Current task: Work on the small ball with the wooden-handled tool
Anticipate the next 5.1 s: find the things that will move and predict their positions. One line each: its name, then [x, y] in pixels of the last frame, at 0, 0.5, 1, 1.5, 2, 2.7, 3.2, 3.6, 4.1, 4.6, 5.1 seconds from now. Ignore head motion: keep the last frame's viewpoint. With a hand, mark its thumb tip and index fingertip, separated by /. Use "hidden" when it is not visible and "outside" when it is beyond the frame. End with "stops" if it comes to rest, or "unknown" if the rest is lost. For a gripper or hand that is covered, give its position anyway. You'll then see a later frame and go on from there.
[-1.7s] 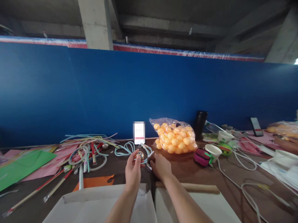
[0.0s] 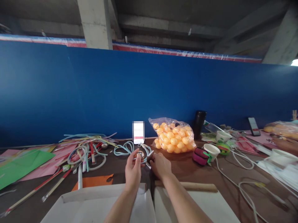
small orange ball studded with metal tacks: [140, 155] [140, 155] [144, 155] [146, 158] [148, 159] stops
small metal thumbtack: hidden [152, 152] [149, 153] [149, 156] [150, 158] hidden hidden hidden hidden hidden hidden
left hand: [140, 154]/[138, 150] [139, 154]/[138, 149] [140, 153]/[142, 147] [143, 154]/[145, 152] [145, 154]/[148, 154] stops
right hand: [152, 161]/[152, 159] [153, 153]/[152, 155] [150, 154]/[149, 155] [152, 159]/[152, 158] stops

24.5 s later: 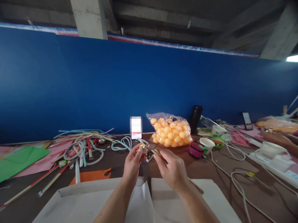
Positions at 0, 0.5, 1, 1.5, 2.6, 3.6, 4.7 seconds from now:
left hand: [142, 148]/[142, 144] [141, 148]/[141, 142] [142, 149]/[142, 143] [141, 148]/[142, 144] [138, 147]/[139, 150] [139, 147]/[140, 143] [139, 147]/[138, 150]

